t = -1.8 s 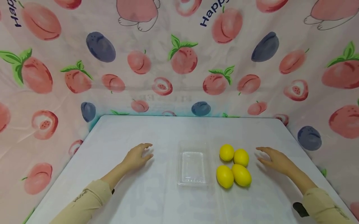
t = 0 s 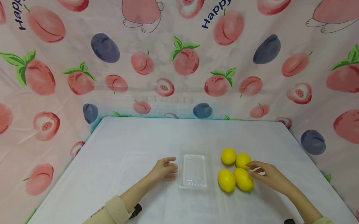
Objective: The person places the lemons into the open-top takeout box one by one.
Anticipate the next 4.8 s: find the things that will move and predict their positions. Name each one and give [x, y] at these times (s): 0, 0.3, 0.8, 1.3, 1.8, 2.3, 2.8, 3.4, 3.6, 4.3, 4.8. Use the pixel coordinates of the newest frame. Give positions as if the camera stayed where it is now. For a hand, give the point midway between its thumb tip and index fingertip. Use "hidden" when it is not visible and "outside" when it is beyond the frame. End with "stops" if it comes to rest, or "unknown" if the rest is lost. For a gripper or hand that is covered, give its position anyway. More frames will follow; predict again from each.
yellow lemon: [243, 179] [243, 179] [243, 179] [243, 178] [246, 174] [242, 168] [229, 159] [213, 152] [207, 151] [193, 152] [189, 155]
right hand: [247, 170] [246, 172] [241, 174] [240, 173] [243, 168] [239, 163] [226, 153] [212, 146] [207, 146] [193, 147] [188, 150]

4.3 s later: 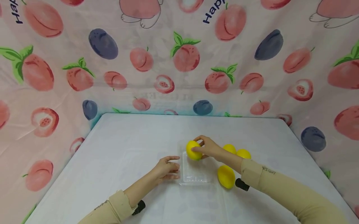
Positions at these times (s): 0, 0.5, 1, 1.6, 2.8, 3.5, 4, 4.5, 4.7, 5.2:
right hand: [194, 145] [189, 148] [188, 150] [190, 149] [197, 149] [209, 150] [223, 154] [232, 161] [233, 162] [231, 167]

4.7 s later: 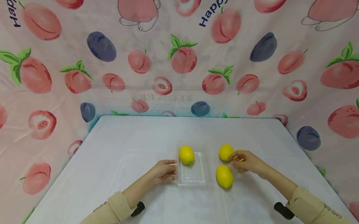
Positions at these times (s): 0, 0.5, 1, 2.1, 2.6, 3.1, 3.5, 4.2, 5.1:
yellow lemon: [224, 176] [224, 176] [224, 177] [220, 162] [217, 156] [210, 151] [205, 147] [200, 147] [199, 152]
right hand: [230, 162] [228, 166] [224, 170] [220, 157] [216, 150] [210, 144] [204, 142] [198, 143] [196, 148]

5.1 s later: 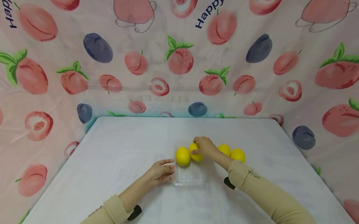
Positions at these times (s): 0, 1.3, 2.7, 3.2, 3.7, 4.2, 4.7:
right hand: [193, 148] [196, 149] [228, 145] [237, 149] [236, 152] [238, 152] [240, 150]

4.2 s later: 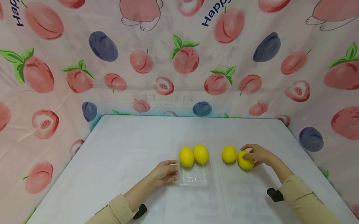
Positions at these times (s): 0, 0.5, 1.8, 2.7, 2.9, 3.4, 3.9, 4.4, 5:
yellow lemon: [246, 160] [248, 157] [235, 154] [219, 155] [216, 156] [205, 159] [196, 166] [191, 171] [189, 173]
right hand: [243, 153] [245, 151] [231, 148] [216, 150] [213, 151] [203, 153] [193, 161] [188, 164] [188, 169]

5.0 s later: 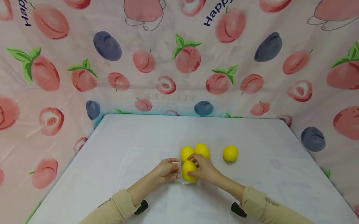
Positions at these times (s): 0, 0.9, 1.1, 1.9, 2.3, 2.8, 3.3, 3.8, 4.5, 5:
right hand: [189, 167] [192, 163] [193, 162] [209, 152] [217, 144] [225, 138] [228, 139] [227, 146] [224, 149] [224, 148]

